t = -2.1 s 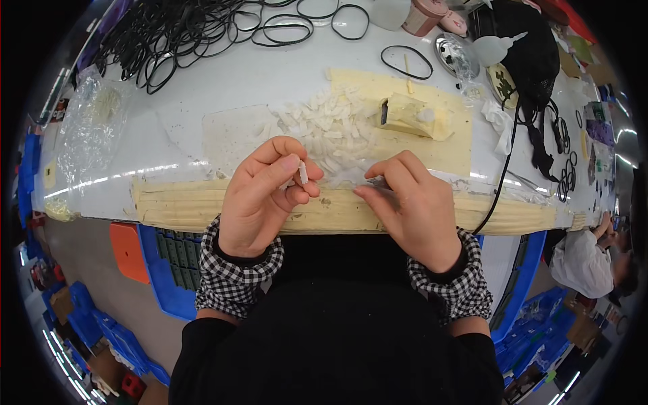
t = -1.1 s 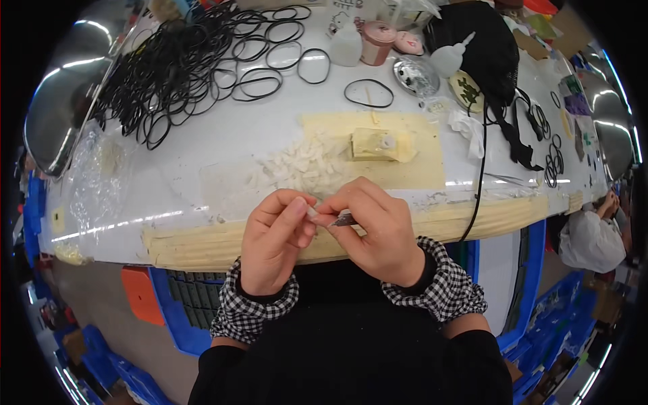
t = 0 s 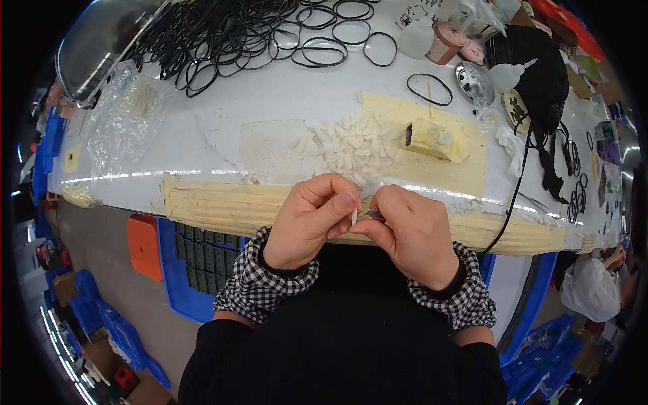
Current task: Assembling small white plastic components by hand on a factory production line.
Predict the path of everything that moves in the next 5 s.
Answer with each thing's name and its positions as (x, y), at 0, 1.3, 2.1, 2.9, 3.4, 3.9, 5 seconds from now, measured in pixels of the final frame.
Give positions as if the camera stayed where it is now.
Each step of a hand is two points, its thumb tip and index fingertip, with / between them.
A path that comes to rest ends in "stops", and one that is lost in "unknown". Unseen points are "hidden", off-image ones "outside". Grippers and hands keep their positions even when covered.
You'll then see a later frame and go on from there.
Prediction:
small metal trimming blade: (372, 214) (365, 216) (395, 188) (393, 228) (374, 205) (374, 206) (402, 183)
left hand: (350, 191)/(353, 206) (348, 195)/(351, 207) (306, 157)/(325, 170) (347, 175)/(359, 188) (351, 181)/(356, 203) (349, 181)/(357, 202) (326, 166)/(348, 168)
right hand: (352, 230)/(381, 214) (349, 233)/(372, 216) (391, 193)/(390, 180) (361, 210)/(368, 191) (350, 219)/(380, 205) (352, 217)/(379, 204) (395, 188)/(401, 180)

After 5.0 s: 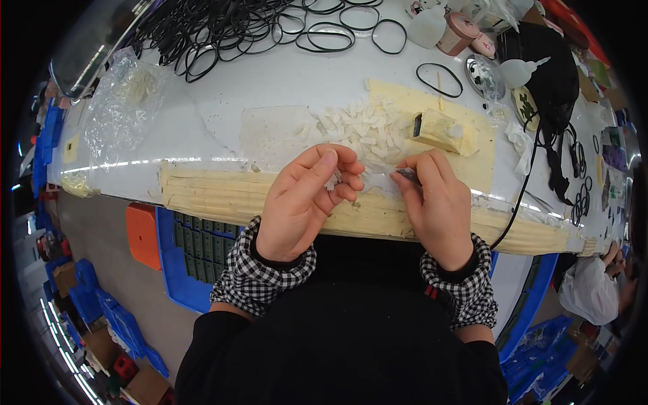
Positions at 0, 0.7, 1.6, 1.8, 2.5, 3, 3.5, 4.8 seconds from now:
small metal trimming blade: (408, 174) (390, 195) (380, 202) (381, 202) (406, 169) (400, 167) (385, 190) (381, 199)
small white plastic piece: hidden hidden hidden hidden (341, 176) (350, 184) (360, 193) (357, 196)
left hand: (330, 154)/(353, 157) (355, 171)/(362, 190) (358, 181)/(362, 198) (357, 181)/(363, 196) (328, 157)/(341, 164) (330, 153)/(344, 148) (350, 168)/(361, 187) (346, 169)/(353, 187)
right hand: (401, 180)/(408, 172) (361, 214)/(389, 196) (358, 218)/(383, 200) (360, 217)/(385, 202) (389, 172)/(398, 163) (392, 169)/(394, 159) (359, 209)/(383, 191) (367, 207)/(387, 194)

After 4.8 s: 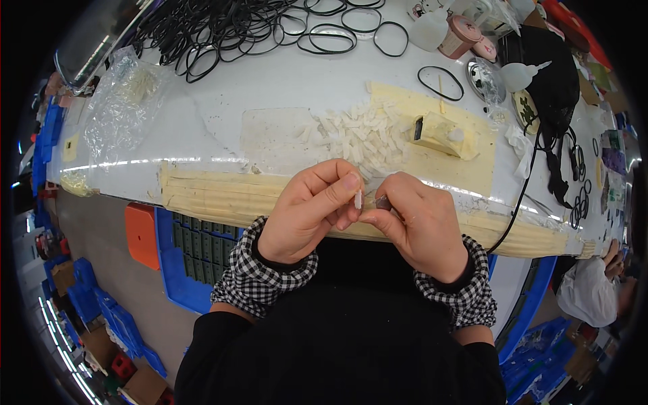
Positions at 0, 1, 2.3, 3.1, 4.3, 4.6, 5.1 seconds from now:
small metal trimming blade: (382, 202) (394, 188) (381, 191) (378, 193) (377, 186) (414, 181) (385, 187)
handful of small white plastic pieces: hidden hidden hidden hidden (301, 187) (319, 195) (340, 208)
left hand: (347, 172)/(355, 190) (359, 167)/(368, 166) (355, 180)/(364, 189) (354, 179)/(363, 188) (298, 146)/(313, 158) (324, 155)/(340, 172) (349, 161)/(368, 183)
right hand: (368, 211)/(387, 198) (391, 183)/(393, 171) (360, 205)/(389, 192) (360, 205)/(384, 194) (377, 192)/(382, 183) (383, 184)/(392, 176) (357, 203)/(386, 184)

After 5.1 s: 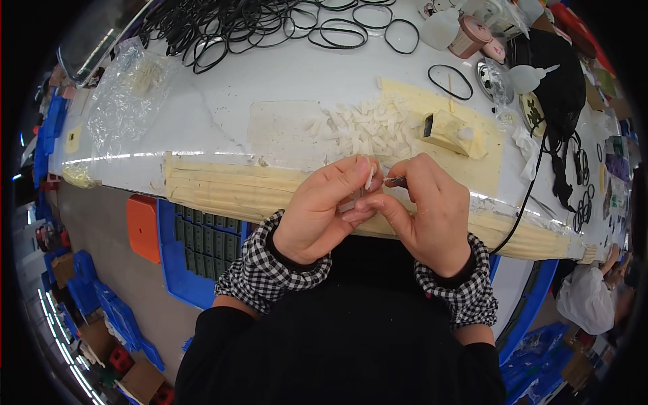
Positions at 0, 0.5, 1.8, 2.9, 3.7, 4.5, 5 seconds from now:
small metal trimming blade: (396, 182) (388, 183) (385, 188) (413, 174) (420, 193) (389, 199) (389, 201)
small white plastic piece: hidden hidden hidden (353, 166) (377, 185) (375, 202) (374, 205)
left hand: (360, 155)/(379, 178) (362, 163)/(391, 173) (365, 159)/(383, 185) (338, 152)/(355, 148) (365, 171)/(378, 178) (369, 182)/(377, 197) (370, 183)/(375, 198)
right hand: (367, 198)/(396, 180) (367, 194)/(394, 180) (366, 199)/(392, 185) (408, 178)/(413, 171) (378, 200)/(393, 184) (369, 214)/(395, 197) (369, 216)/(394, 200)

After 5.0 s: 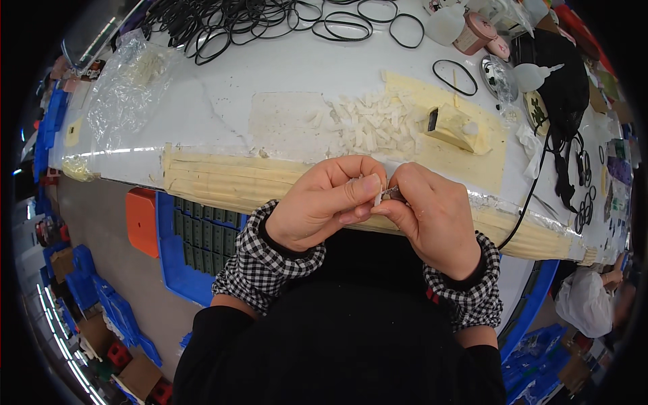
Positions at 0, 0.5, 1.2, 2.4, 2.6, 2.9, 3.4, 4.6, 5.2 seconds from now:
small metal trimming blade: (393, 194) (391, 198) (391, 198) (417, 205) (414, 217) (405, 221) (410, 220) (410, 160) (410, 162)
handful of small white plastic pieces: hidden hidden hidden hidden (355, 206) (355, 205) (354, 203) (329, 174) (326, 176)
small white plastic piece: (378, 198) (377, 200) (377, 202) (380, 186) (384, 180) (381, 180) (379, 181) hidden hidden
right hand: (372, 209)/(398, 193) (373, 211)/(399, 197) (372, 211)/(395, 198) (378, 199)/(394, 189) (390, 189)/(400, 181) (390, 188)/(400, 183) (382, 193)/(397, 188) (410, 166)/(413, 157) (406, 166)/(411, 159)

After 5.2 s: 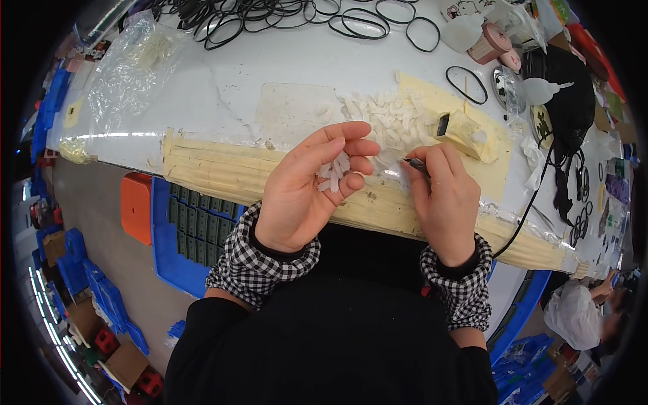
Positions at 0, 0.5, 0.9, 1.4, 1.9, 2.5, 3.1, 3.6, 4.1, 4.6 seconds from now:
small metal trimming blade: (416, 164) (424, 206) (413, 195) (398, 191) (394, 192) (394, 196) (394, 193) (449, 174) (440, 178) (417, 164)
small white plastic piece: hidden (391, 174) (383, 185) (382, 191) (382, 193) (381, 193) (380, 190) (375, 176) hidden hidden
left hand: (333, 140)/(365, 129) (375, 160)/(387, 167) (374, 160)/(382, 179) (377, 163)/(380, 190) (376, 167)/(379, 190) (375, 167)/(377, 187) (376, 162)/(377, 187) (371, 158)/(370, 169) (337, 146)/(356, 148) (343, 147)/(365, 146)
right hand: (412, 168)/(418, 161) (396, 186)/(408, 174) (378, 206)/(401, 191) (369, 206)/(403, 195) (372, 205)/(406, 198) (368, 209)/(400, 194) (369, 206)/(401, 192) (426, 170)/(439, 159) (429, 175)/(429, 162) (416, 169)/(417, 156)

